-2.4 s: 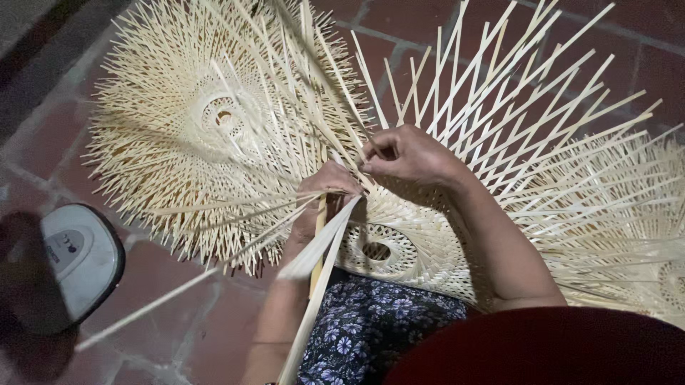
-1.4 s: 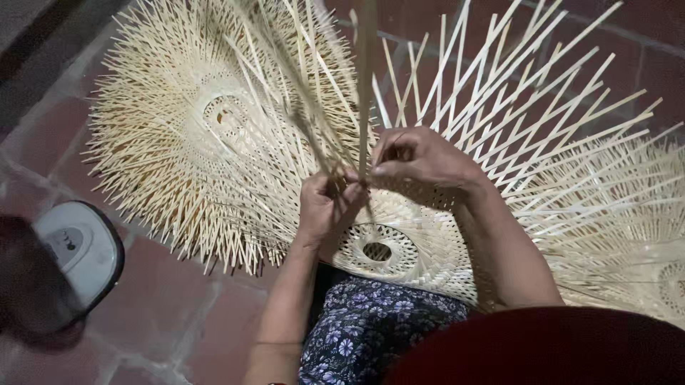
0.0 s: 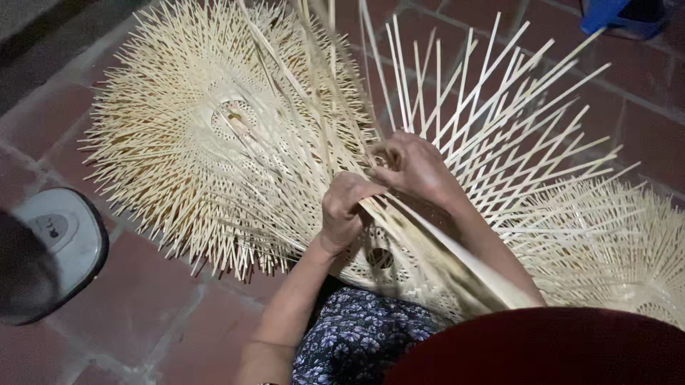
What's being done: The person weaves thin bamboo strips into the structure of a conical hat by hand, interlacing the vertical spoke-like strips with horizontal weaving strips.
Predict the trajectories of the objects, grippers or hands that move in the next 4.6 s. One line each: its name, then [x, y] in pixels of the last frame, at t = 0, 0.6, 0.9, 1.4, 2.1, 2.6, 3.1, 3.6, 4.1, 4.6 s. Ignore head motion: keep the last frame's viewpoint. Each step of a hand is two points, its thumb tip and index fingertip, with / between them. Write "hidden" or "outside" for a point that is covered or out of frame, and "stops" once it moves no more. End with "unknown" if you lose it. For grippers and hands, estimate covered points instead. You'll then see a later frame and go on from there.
left hand: [385, 203]/[386, 192] [370, 183]/[370, 181] [370, 180]/[360, 168] [361, 179]/[355, 170] [350, 172]/[330, 158] [367, 184]/[351, 174] [388, 190]/[376, 163] [392, 193]/[390, 188] [398, 198]/[391, 192] [384, 185]/[384, 185]
right hand: [371, 174]/[372, 156] [389, 159]/[386, 153] [383, 150]/[389, 135] [381, 151]/[387, 141] [390, 153]/[386, 152] [410, 151]/[407, 145] [413, 137]/[415, 136] [375, 170]/[379, 159] [377, 172]/[377, 159] [438, 178]/[423, 172]

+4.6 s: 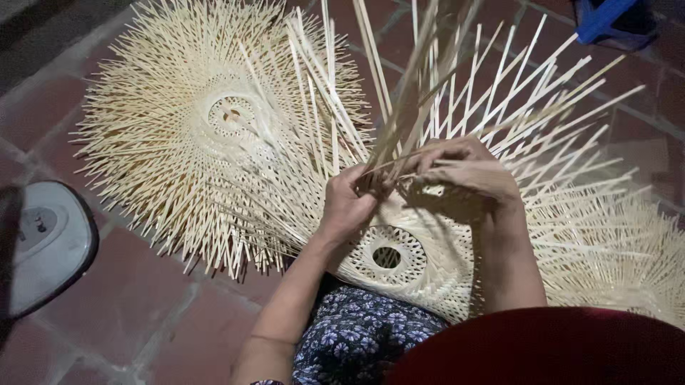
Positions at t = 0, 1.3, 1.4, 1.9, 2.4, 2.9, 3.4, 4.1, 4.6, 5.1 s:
partly woven bamboo hat with long loose strips: [398, 219] [403, 220] [403, 221] [402, 219] [400, 221] [394, 218] [400, 219] [471, 81] [396, 240] [395, 228]
left hand: [389, 186]/[388, 186] [399, 199]/[394, 188] [392, 193]/[389, 186] [392, 188]/[384, 184] [389, 188]/[388, 185] [374, 181]/[370, 183] [363, 179]/[344, 158] outside [380, 200]/[365, 203] [394, 204]/[378, 193]
right hand: [444, 180]/[428, 174] [383, 174]/[388, 167] [393, 169]/[388, 161] [394, 157]/[390, 126] [385, 171]/[380, 162] [404, 185]/[396, 171] [412, 155]/[395, 144] [544, 32]/[543, 14] [422, 184]/[419, 179] [427, 184]/[412, 160]

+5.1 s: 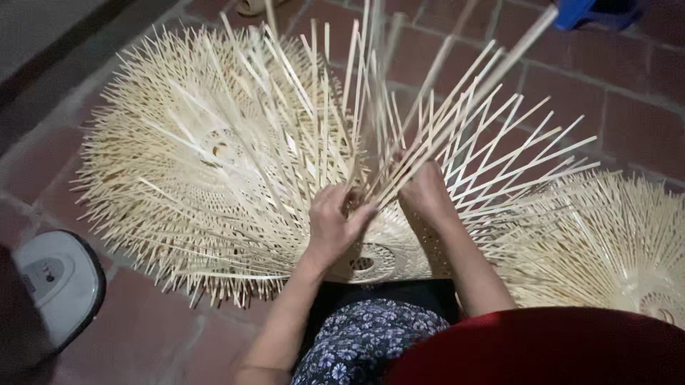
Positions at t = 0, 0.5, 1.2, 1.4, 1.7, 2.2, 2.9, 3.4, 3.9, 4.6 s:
left hand: [377, 207]/[360, 197] [384, 200]/[381, 195] [367, 200]/[364, 196] [371, 196]/[363, 187] [371, 201]/[367, 188] [362, 205]/[365, 197] [374, 203]/[377, 204] [376, 207]/[379, 205] [371, 198]/[366, 188] [364, 196]/[372, 198]
right hand: [408, 183]/[392, 161] [393, 162]/[395, 168] [405, 199]/[394, 193] [395, 197]/[391, 187] [409, 192]/[397, 182] [392, 182]/[391, 173] [377, 187]/[364, 180] [375, 184]/[374, 180] [420, 199]/[405, 196] [382, 171]/[384, 172]

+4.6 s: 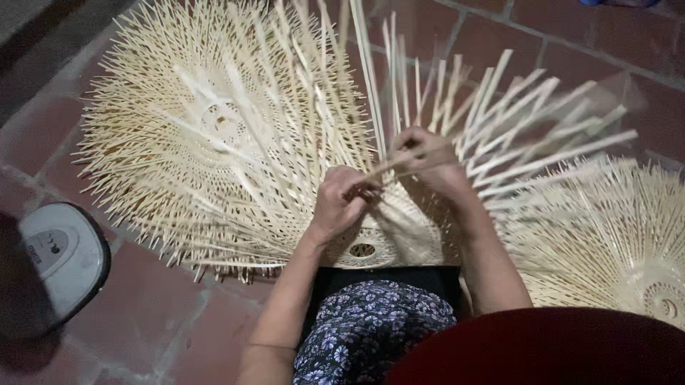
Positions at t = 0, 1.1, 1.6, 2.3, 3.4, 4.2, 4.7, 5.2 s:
left hand: [368, 186]/[376, 187] [375, 187]/[377, 185] [395, 198]/[386, 189] [366, 181]/[358, 183] [375, 184]/[373, 173] [372, 191]/[367, 185] [381, 194]/[369, 164] [376, 184]/[375, 183]
right hand: [387, 159]/[389, 161] [382, 155]/[388, 155] [376, 152]/[378, 155] [392, 156]/[386, 139] [404, 152]/[404, 149] [402, 157]/[402, 137] [395, 164]/[399, 161] [412, 178]/[402, 175]

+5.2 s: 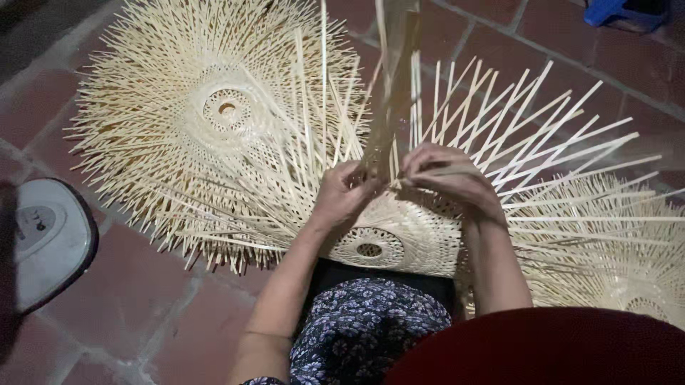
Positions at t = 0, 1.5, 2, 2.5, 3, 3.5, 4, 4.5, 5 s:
left hand: [379, 184]/[378, 184] [382, 186]/[380, 177] [386, 181]/[383, 180] [373, 179]/[372, 174] [375, 182]/[367, 170] [355, 166]/[321, 132] [387, 185]/[373, 176] [389, 189]/[380, 169] [378, 180]/[386, 183]
right hand: [417, 181]/[406, 178] [398, 148]/[404, 126] [382, 166]/[379, 159] [419, 180]/[400, 172] [397, 173]/[390, 170] [393, 151]/[390, 147] [396, 143]/[398, 134] [405, 149]/[408, 144] [392, 173]/[394, 164]

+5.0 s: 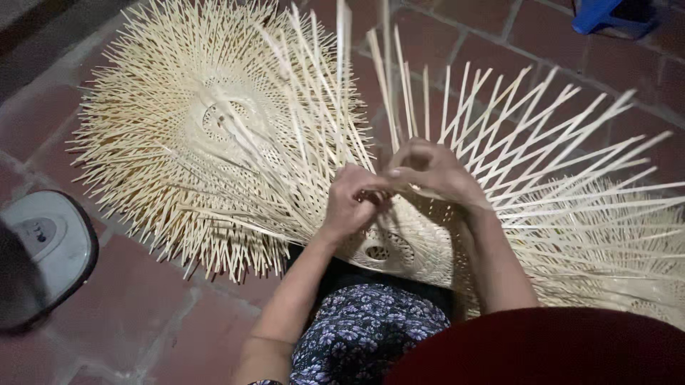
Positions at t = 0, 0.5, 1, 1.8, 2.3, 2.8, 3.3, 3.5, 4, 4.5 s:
left hand: [380, 183]/[388, 186] [383, 186]/[389, 182] [405, 204]/[397, 193] [390, 181]/[382, 167] [384, 182]/[383, 182] [394, 195]/[390, 189] [383, 177]/[381, 170] [390, 179]/[394, 179] [369, 172]/[359, 166] [395, 189]/[365, 149]
right hand: [393, 176]/[395, 167] [412, 152]/[414, 144] [385, 164]/[385, 164] [447, 177]/[425, 174] [401, 152]/[398, 129] [381, 173]/[382, 153] [410, 171]/[397, 165] [400, 159]/[397, 144] [423, 147]/[422, 153] [411, 145]/[408, 135]

